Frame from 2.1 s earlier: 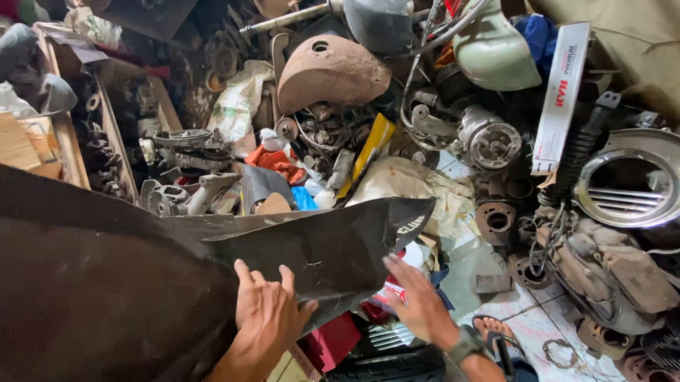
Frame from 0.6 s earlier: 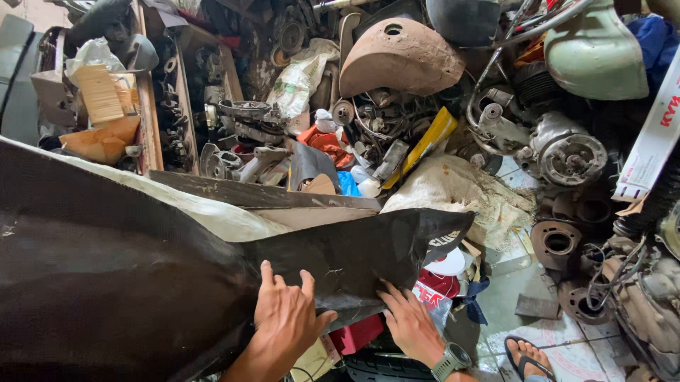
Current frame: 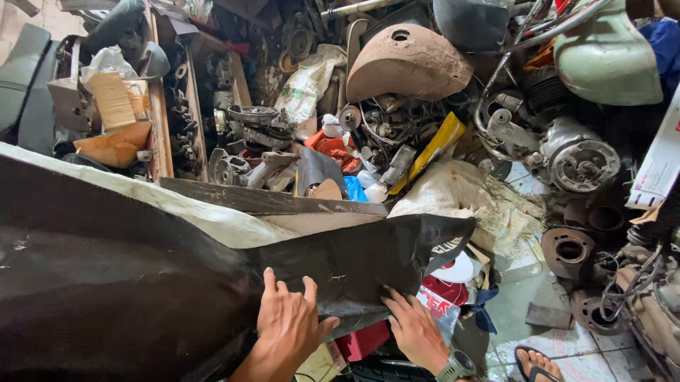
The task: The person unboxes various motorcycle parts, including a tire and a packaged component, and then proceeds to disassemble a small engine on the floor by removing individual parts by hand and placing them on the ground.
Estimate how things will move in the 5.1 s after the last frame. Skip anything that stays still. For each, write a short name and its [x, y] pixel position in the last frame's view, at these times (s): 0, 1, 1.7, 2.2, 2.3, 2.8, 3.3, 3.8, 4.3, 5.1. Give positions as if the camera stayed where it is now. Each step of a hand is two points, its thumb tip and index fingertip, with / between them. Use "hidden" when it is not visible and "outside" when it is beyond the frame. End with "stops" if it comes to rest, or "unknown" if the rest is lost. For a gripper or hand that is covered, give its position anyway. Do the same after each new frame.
black printed vinyl banner: [191, 286] [186, 268] [183, 264] [185, 265] [185, 265] [184, 263] [183, 260] [186, 261] [187, 262] [134, 218]
right hand: [391, 318]/[382, 299] [395, 315]/[385, 297] [398, 312]/[391, 296] [397, 314]/[391, 296] [397, 315]/[391, 295] [399, 320]/[392, 292] [400, 317]/[395, 295] [406, 321]/[400, 300] [404, 323]/[399, 301] [471, 342]/[469, 315]

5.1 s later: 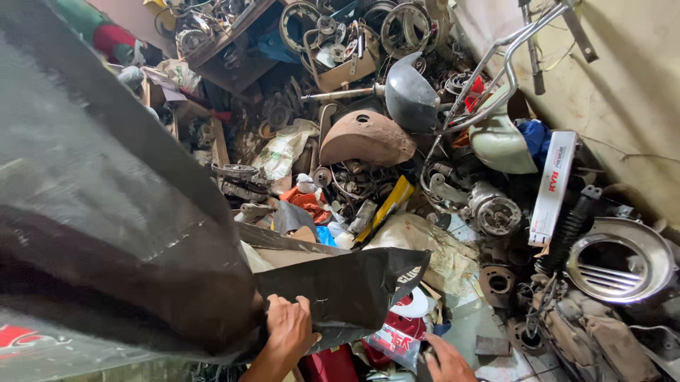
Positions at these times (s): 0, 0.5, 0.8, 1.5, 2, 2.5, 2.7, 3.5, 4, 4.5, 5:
black printed vinyl banner: [159, 244] [173, 237] [172, 232] [176, 229] [225, 277] [231, 274] [233, 270] [289, 207] [303, 200] [280, 200] [280, 200]
left hand: [322, 337]/[298, 298] [322, 339]/[297, 305] [323, 340]/[297, 308] [323, 335]/[298, 305] [318, 341]/[296, 314] [322, 338]/[303, 296] [327, 335]/[308, 294] [391, 290]/[384, 255] [428, 302]/[414, 282] outside outside
right hand: [427, 353]/[425, 332] [466, 350]/[465, 336] [466, 354]/[464, 338] [468, 358]/[466, 345] [461, 373]/[460, 353] [477, 380]/[477, 358] outside/[480, 362] outside/[497, 371] [497, 381]/[497, 364] outside outside

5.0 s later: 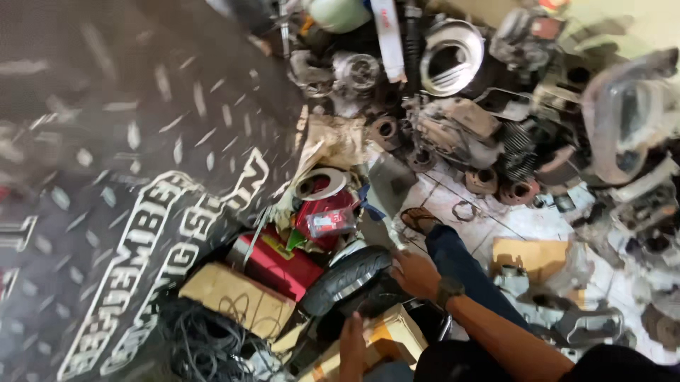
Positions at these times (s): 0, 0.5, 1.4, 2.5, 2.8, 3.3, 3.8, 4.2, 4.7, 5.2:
left hand: [355, 313]/[364, 314] outside outside outside outside outside outside outside outside outside
right hand: [391, 268]/[390, 253] [366, 328]/[361, 311] outside outside outside outside outside outside outside outside

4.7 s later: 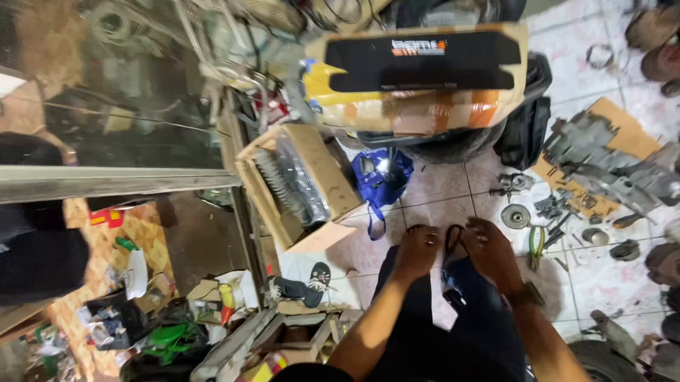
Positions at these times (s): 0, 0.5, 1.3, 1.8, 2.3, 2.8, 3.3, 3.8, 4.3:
smartphone: [389, 170] [391, 172] [407, 174] [389, 203] [407, 195] [415, 187] [423, 186] [426, 187] [417, 183]
left hand: [445, 232]/[443, 237] [376, 203]/[376, 202] [358, 175]/[358, 175] [360, 170]/[360, 170] [361, 171]/[361, 171] [370, 166]/[363, 162] [374, 179]/[365, 175] [409, 219]/[411, 202] [403, 208]/[402, 199]
right hand: [468, 232]/[473, 222] [396, 188]/[405, 173] [403, 190]/[412, 171] [403, 214]/[392, 193] [418, 207]/[413, 187] [427, 199]/[417, 180] [436, 196]/[424, 176] [439, 194]/[429, 181] [427, 191]/[417, 176]

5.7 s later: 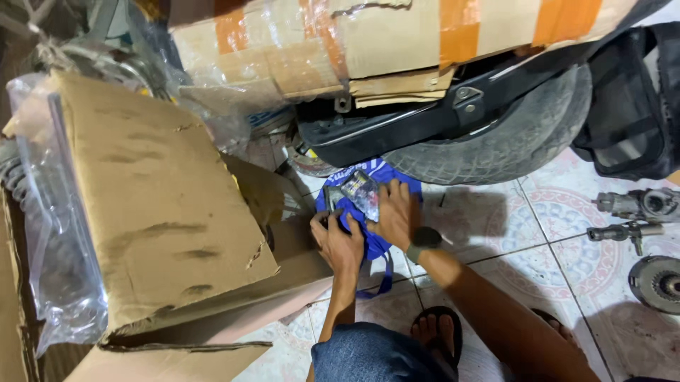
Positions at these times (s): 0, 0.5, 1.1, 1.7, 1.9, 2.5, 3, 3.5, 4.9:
smartphone: [363, 194] [378, 195] [390, 199] [402, 203] [402, 203] [402, 203] [402, 203] hidden hidden
blue fabric bag: [367, 218] [397, 217] [397, 217] [397, 217] [397, 217] [397, 217] [397, 217] [397, 217] hidden
small dark rectangular device: [329, 207] [338, 203] [476, 147] hidden hidden hidden hidden hidden hidden
left hand: [350, 219]/[343, 216] [349, 193]/[343, 187] [502, 122]/[505, 136] unknown
right hand: [368, 225]/[382, 191] [383, 216]/[400, 182] [580, 224]/[578, 215] unknown

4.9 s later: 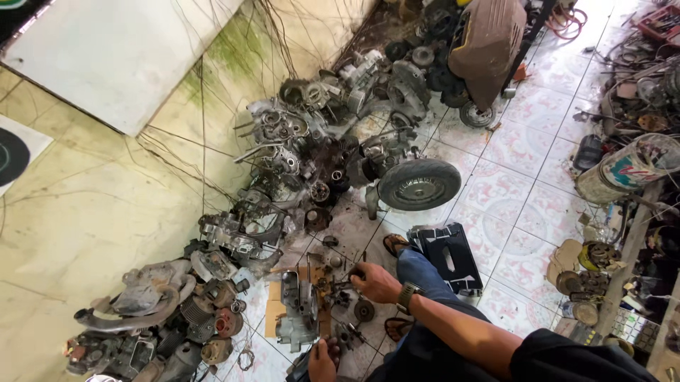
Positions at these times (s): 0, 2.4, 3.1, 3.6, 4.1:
right hand: [352, 276]/[356, 279] [331, 192]/[332, 197] [331, 238]/[335, 239] [328, 259]/[327, 258] [331, 266]/[329, 267]

